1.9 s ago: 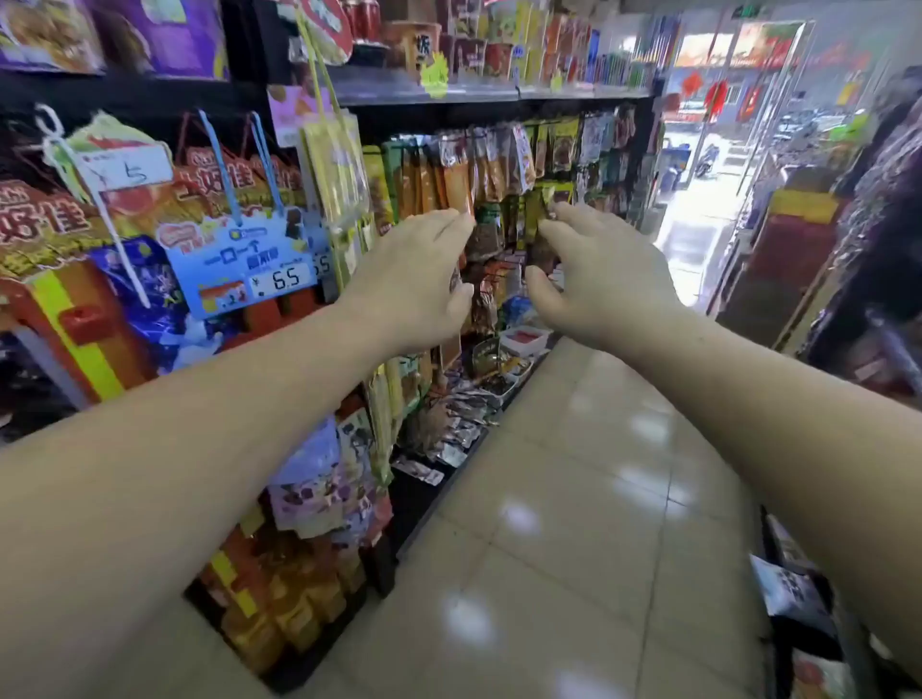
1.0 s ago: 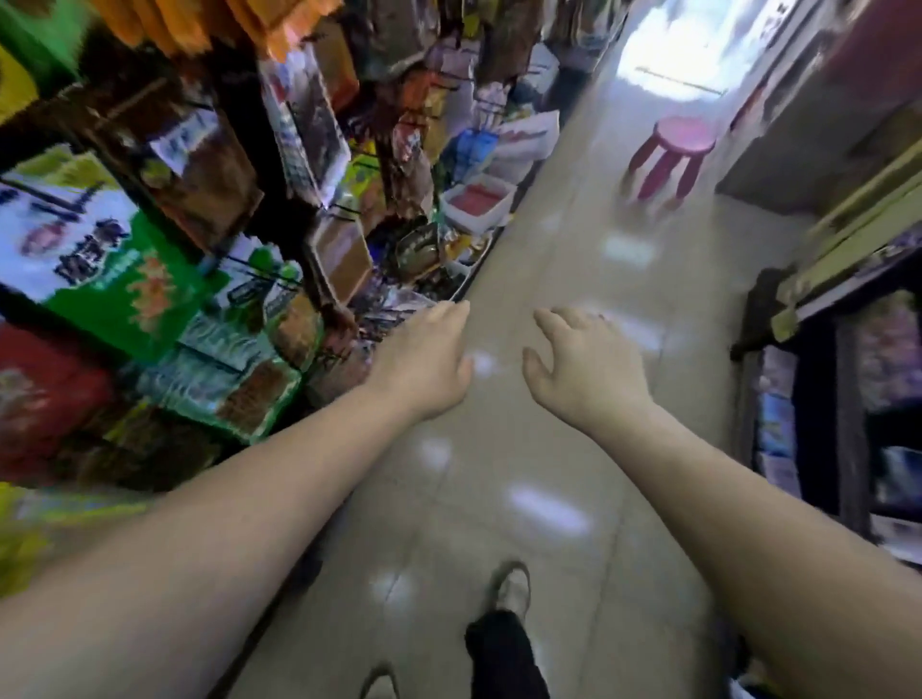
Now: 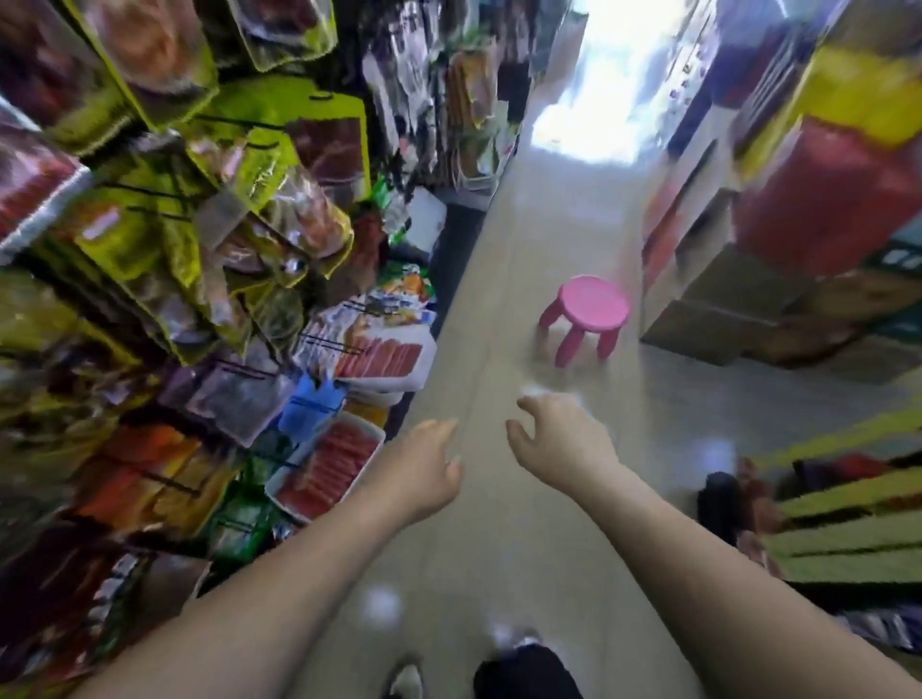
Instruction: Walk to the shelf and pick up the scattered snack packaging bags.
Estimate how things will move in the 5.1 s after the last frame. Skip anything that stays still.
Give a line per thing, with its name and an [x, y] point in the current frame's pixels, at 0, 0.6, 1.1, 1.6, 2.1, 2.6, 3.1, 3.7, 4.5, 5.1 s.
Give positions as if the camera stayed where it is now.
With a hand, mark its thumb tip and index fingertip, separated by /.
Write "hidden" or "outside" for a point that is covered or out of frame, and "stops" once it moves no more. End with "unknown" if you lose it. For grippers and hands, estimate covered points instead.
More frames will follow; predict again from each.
left hand: [458, 458]/[450, 420] [513, 213]/[502, 205] [504, 115]/[493, 110] [483, 104]/[466, 107] [483, 157]/[471, 160] [460, 240]/[454, 243] [464, 251]/[454, 253] [426, 291]/[409, 293] [431, 283]/[422, 280] [421, 290]/[413, 291]
right hand: [513, 424]/[525, 419] [549, 187]/[549, 194] [518, 100]/[518, 109] [483, 85]/[486, 92] [478, 159]/[477, 165] [466, 223]/[468, 224] [459, 227]/[447, 226] [420, 272]/[407, 270] [418, 275]/[405, 271] [430, 286]/[408, 277]

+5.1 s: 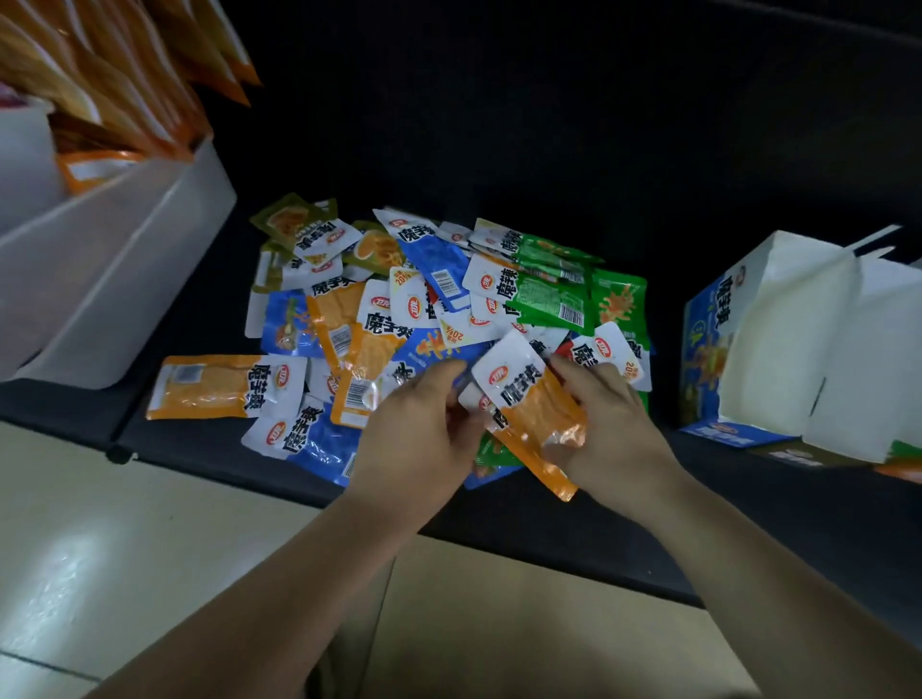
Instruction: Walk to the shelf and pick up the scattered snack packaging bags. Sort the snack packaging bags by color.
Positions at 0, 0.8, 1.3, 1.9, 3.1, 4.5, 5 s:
pair of orange snack packets: [530, 409] [539, 413] [550, 369] [731, 496] outside outside outside
blue snack packet: [429, 360] [443, 393] [411, 384] [709, 486] [888, 570] [891, 560] [891, 560]
left hand: [483, 408]/[468, 372] [437, 402]/[425, 360] [392, 363]/[395, 384] [697, 483]/[697, 519] [893, 630]/[874, 556] [574, 528]/[583, 486] [655, 516]/[664, 476]
right hand: [541, 447]/[556, 349] [531, 421]/[554, 374] [554, 368]/[544, 354] [804, 528]/[786, 483] outside [710, 507]/[745, 473] [744, 522]/[741, 495]

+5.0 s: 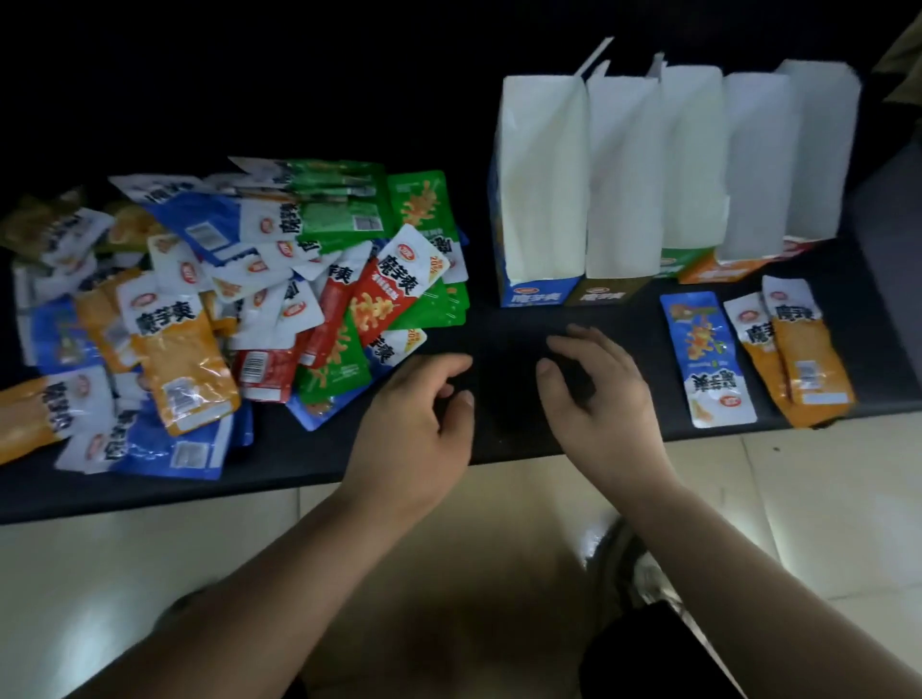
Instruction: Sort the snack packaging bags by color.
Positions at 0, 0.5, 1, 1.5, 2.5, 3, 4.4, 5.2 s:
blue snack packet with barcode: [184, 212] [184, 212] [184, 212] [190, 213] [183, 258] [234, 278] [415, 322] [594, 363]
pair of green snack packets: [307, 174] [307, 174] [307, 174] [320, 191] [347, 182] [388, 204] [536, 371] [670, 403]
orange snack packets: [176, 353] [176, 353] [212, 359] [227, 395] stops
left hand: [468, 390]/[470, 352] [277, 367]/[233, 304] [212, 371]/[176, 324] [243, 291]/[237, 237] [168, 280]/[154, 256] [224, 277]/[218, 284] [422, 337]/[385, 349] [586, 382]/[577, 388]
right hand: [548, 367]/[551, 344] [432, 358]/[420, 319] [250, 234]/[259, 151] [291, 248]/[315, 185] [331, 183]/[329, 182] [351, 195]/[355, 161] [557, 366]/[565, 331] [666, 400]/[690, 360]

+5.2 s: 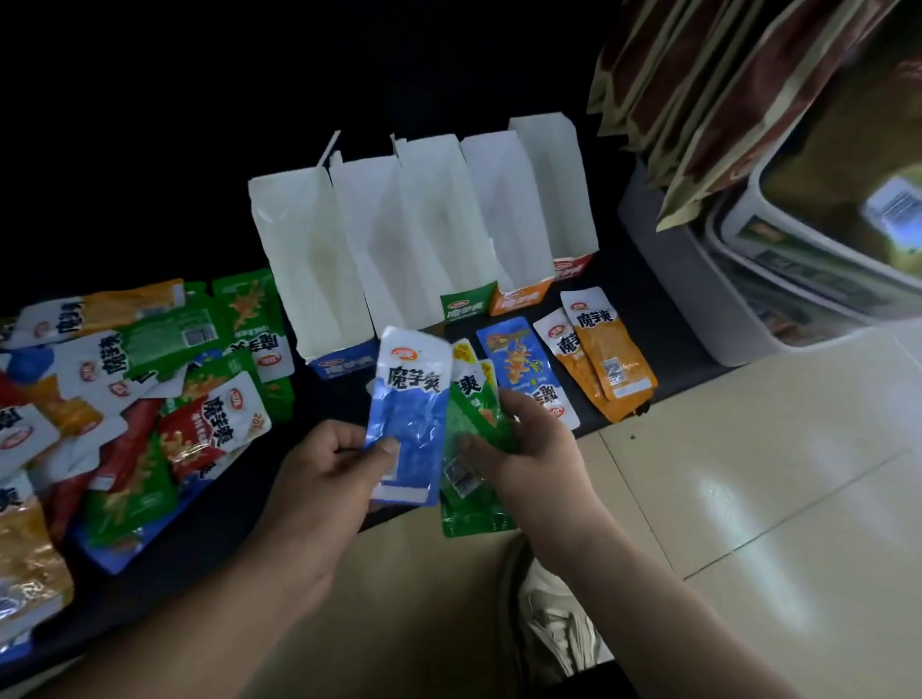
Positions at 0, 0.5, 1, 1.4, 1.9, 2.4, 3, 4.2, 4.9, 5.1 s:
blue snack packet with barcode: [408, 417] [385, 451] [480, 409] [530, 386] [538, 386] [538, 386] hidden hidden hidden hidden
pair of green snack packets: [473, 440] [448, 395] [417, 379] [460, 400] [438, 388] stops
orange snack packets: [26, 555] [26, 555] [26, 555] [26, 555] [26, 555] [26, 555] [26, 555] outside [99, 426] [120, 431]
left hand: [394, 440]/[388, 448] [381, 470]/[368, 444] [453, 448]/[456, 431] [505, 465]/[504, 399] [396, 516]/[399, 454] [140, 547]/[138, 500] outside outside outside outside
right hand: [464, 439]/[478, 395] [463, 410]/[488, 368] [500, 399]/[497, 379] [559, 383]/[551, 367] [433, 435]/[422, 425] [204, 452]/[199, 403] outside outside/[37, 348] [22, 399]/[58, 407] [61, 403]/[76, 398]

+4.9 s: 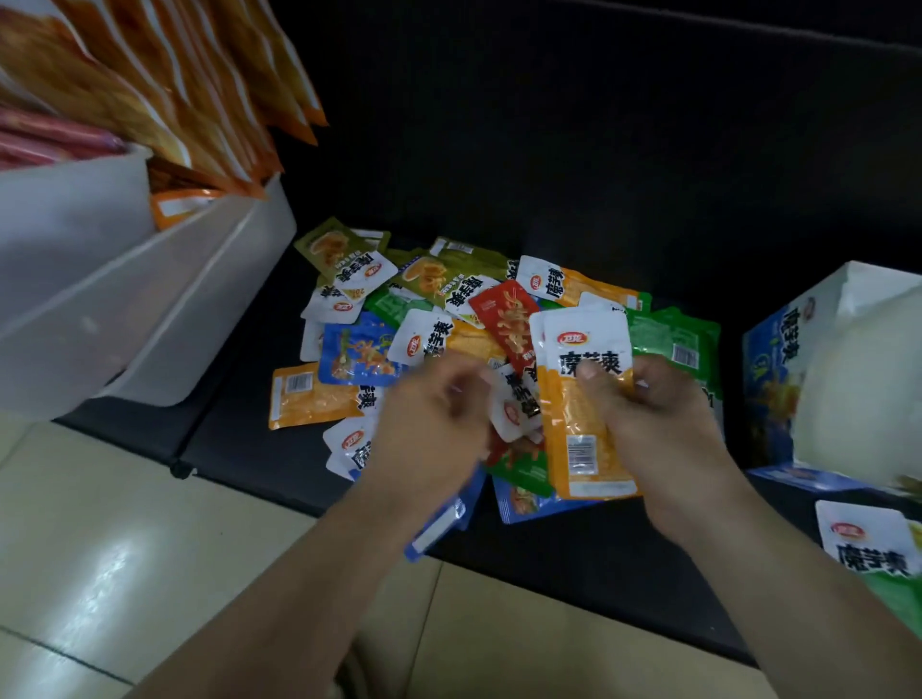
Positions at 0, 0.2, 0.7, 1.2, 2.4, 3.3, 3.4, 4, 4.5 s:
orange snack packets: [588, 404] [583, 411] [518, 392] [509, 413] [547, 419] [548, 422] [551, 423] [589, 383] [572, 391]
blue snack packet: hidden hidden hidden [416, 351] [430, 363] [454, 354] [475, 351] [463, 348] [463, 334]
left hand: [480, 368]/[488, 385] [445, 340]/[398, 347] [438, 355]/[436, 346] [474, 347]/[498, 354] [414, 392]/[388, 370] [444, 373]/[438, 395] [456, 362]/[437, 399] [439, 349]/[416, 361] [443, 334]/[419, 332]
right hand: [583, 358]/[587, 375] [585, 371]/[588, 370] [522, 381]/[508, 373] [507, 395]/[493, 378] [547, 392]/[559, 395] [549, 397]/[564, 406] [559, 390]/[572, 410] [593, 359]/[593, 377] [573, 367]/[576, 384]

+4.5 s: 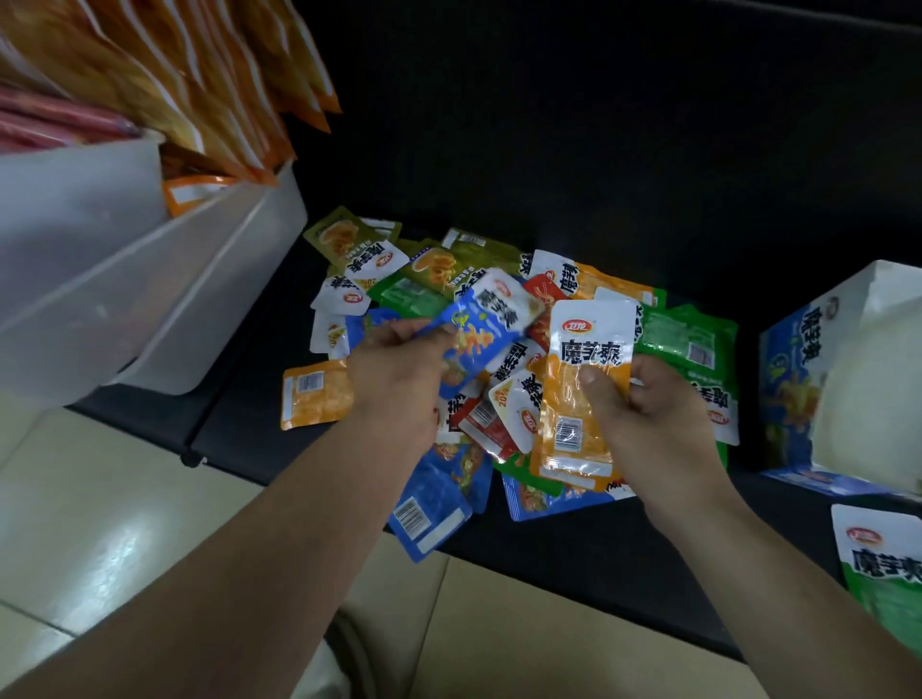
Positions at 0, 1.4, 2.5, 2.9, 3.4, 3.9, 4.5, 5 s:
orange snack packets: [585, 389] outside outside outside stops
blue snack packet: [475, 329] [915, 606] outside outside outside outside stops
green snack packet: [409, 297] outside outside outside [871, 637] [915, 648] [921, 629] [921, 629]
left hand: [455, 328]/[431, 326] [891, 575]/[881, 605] outside outside [874, 604]/[873, 627] [887, 644]/[916, 641] [861, 635]/[864, 591] [638, 578]/[641, 534]
right hand: [587, 364]/[590, 382] outside outside outside outside outside outside [731, 544]/[724, 511]

